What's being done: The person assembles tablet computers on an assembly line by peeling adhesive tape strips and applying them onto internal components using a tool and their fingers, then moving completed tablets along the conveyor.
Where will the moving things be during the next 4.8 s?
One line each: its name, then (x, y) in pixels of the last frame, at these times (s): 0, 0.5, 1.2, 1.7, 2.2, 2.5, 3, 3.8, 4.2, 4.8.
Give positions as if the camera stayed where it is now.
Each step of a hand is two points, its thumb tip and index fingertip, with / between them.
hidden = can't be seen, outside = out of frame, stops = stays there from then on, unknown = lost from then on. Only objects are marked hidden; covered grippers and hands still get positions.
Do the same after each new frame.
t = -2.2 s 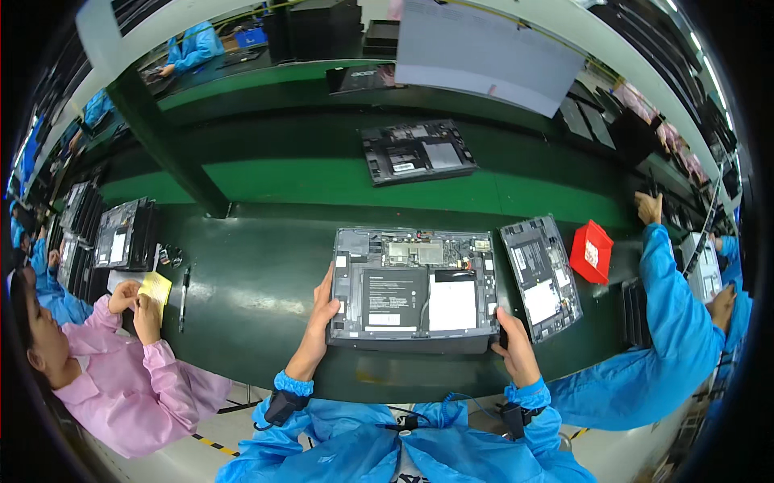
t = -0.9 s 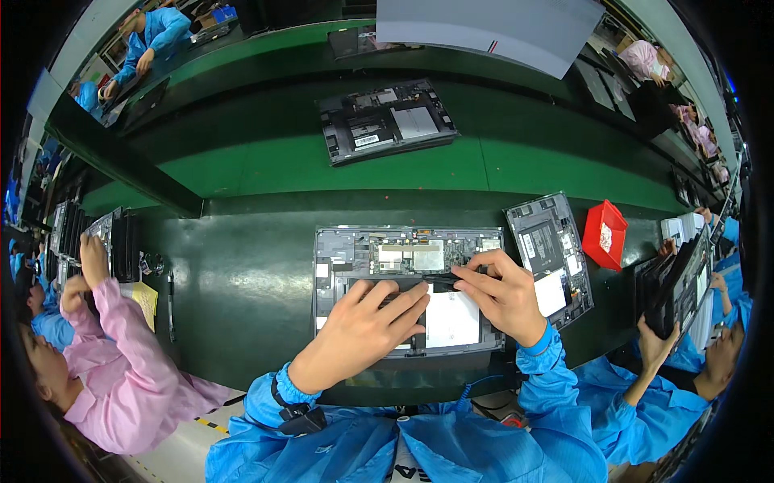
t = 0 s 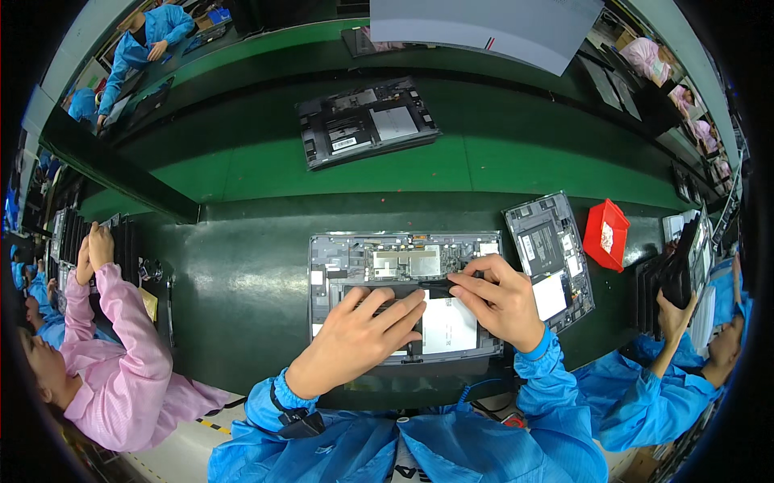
black tweezers: (451, 284) (450, 283) (450, 282) (470, 285) (465, 283) (468, 283) (443, 254) (439, 331) (446, 328) (401, 436)
left hand: (411, 338)/(420, 306) (412, 338)/(418, 305) (416, 338)/(422, 306) (416, 336)/(420, 307) (410, 342)/(414, 313) (411, 342)/(416, 313) (413, 344)/(419, 316) (394, 348)/(410, 325) (420, 365)/(423, 315) (380, 434)/(378, 428)
right hand: (455, 293)/(452, 276) (453, 292)/(452, 276) (455, 293)/(454, 277) (468, 285)/(476, 280) (444, 287)/(457, 287) (447, 285)/(455, 285) (443, 277)/(457, 251) (441, 315)/(417, 295) (454, 320)/(438, 292) (382, 443)/(388, 432)

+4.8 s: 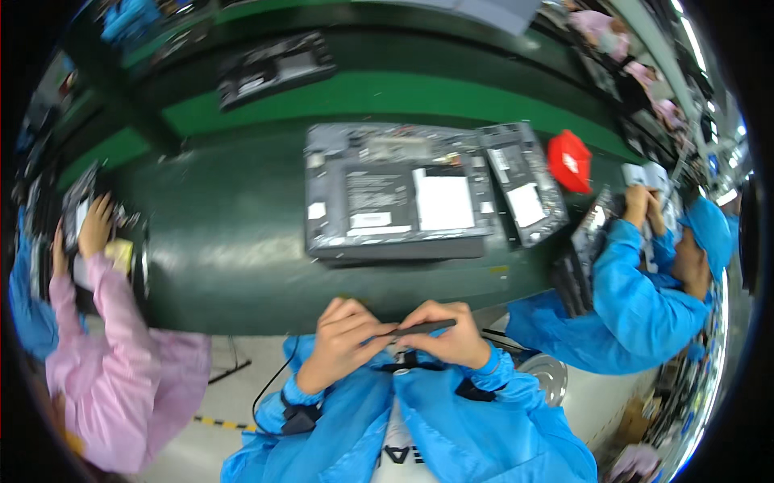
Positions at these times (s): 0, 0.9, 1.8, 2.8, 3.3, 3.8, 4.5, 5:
black tweezers: (418, 328) (372, 306) (486, 205) (423, 309) (392, 315) (413, 322) (513, 105) (468, 99)
small yellow tape strip: hidden (333, 312) (430, 208) (412, 207) (412, 207) (412, 207) hidden hidden
small yellow tape strip: hidden hidden hidden (351, 306) (351, 306) (364, 312) (494, 142) (479, 141)
left hand: (390, 339)/(387, 329) (361, 353)/(356, 327) (393, 254)/(413, 221) (332, 344)/(337, 316) (332, 338)/(338, 312) (329, 326)/(343, 305) (470, 175)/(484, 145) (475, 176)/(489, 155)
right hand: (398, 342)/(402, 327) (348, 306)/(355, 300) (465, 214)/(467, 200) (401, 311)/(402, 308) (372, 314)/(379, 310) (391, 326)/(404, 309) (512, 104)/(512, 86) (467, 99)/(465, 90)

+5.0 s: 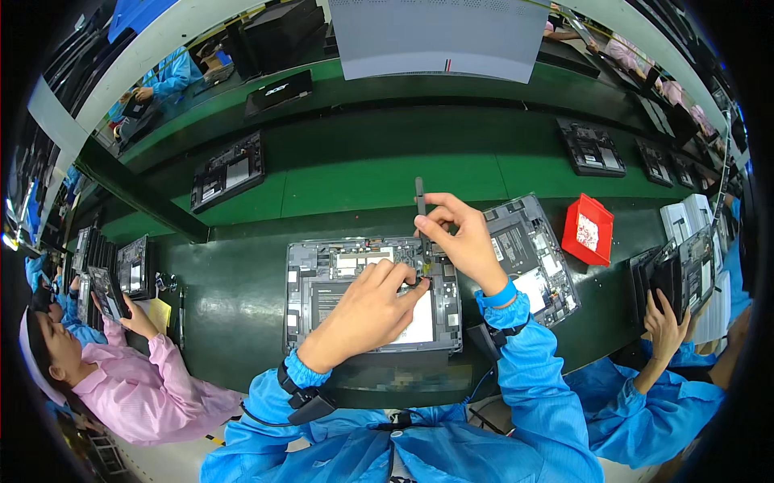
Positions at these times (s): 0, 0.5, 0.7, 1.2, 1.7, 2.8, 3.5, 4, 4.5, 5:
open tablet with exposed battery and circuit board: (373, 293) (373, 293) (373, 293) (358, 285) (393, 143) (306, 158) stops
black tweezers: (422, 217) (406, 217) (480, 203) (462, 317) (455, 133) (397, 279) (396, 274) (395, 275) (394, 274) (408, 273)
left hand: (411, 309)/(429, 287) (407, 305)/(423, 280) (407, 307)/(425, 273) (282, 306)/(277, 277) (276, 344)/(274, 326) (362, 318)/(368, 293) (362, 312)/(367, 288) (361, 313)/(366, 289) stops
right hand: (417, 221)/(422, 203) (403, 227)/(409, 208) (464, 203)/(467, 196) (439, 310)/(453, 276) (439, 134)/(437, 134) (397, 288)/(400, 276) (397, 282)/(396, 267) (395, 282)/(395, 268) (394, 281)/(397, 270) (391, 271)/(406, 272)

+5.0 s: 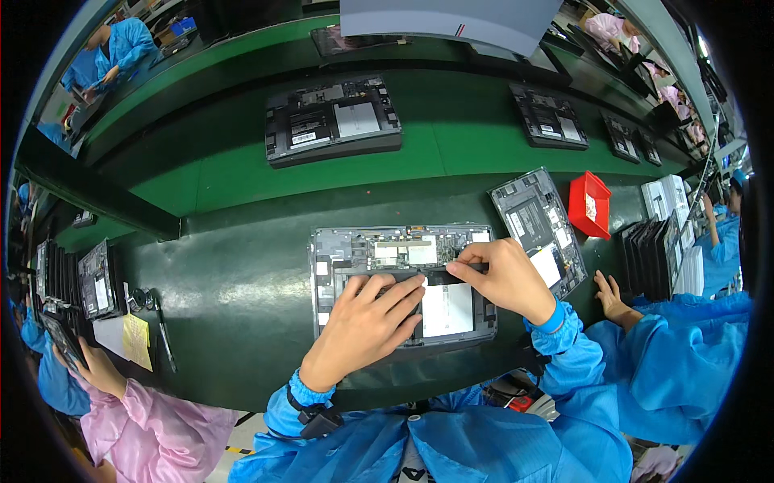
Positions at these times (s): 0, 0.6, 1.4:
black tweezers: (469, 267) (468, 263) (440, 309)
left hand: (413, 318)/(421, 291) (410, 319)/(418, 294) (406, 334)/(420, 310)
right hand: (452, 266)/(462, 265) (446, 266)/(458, 260) (449, 302)/(427, 285)

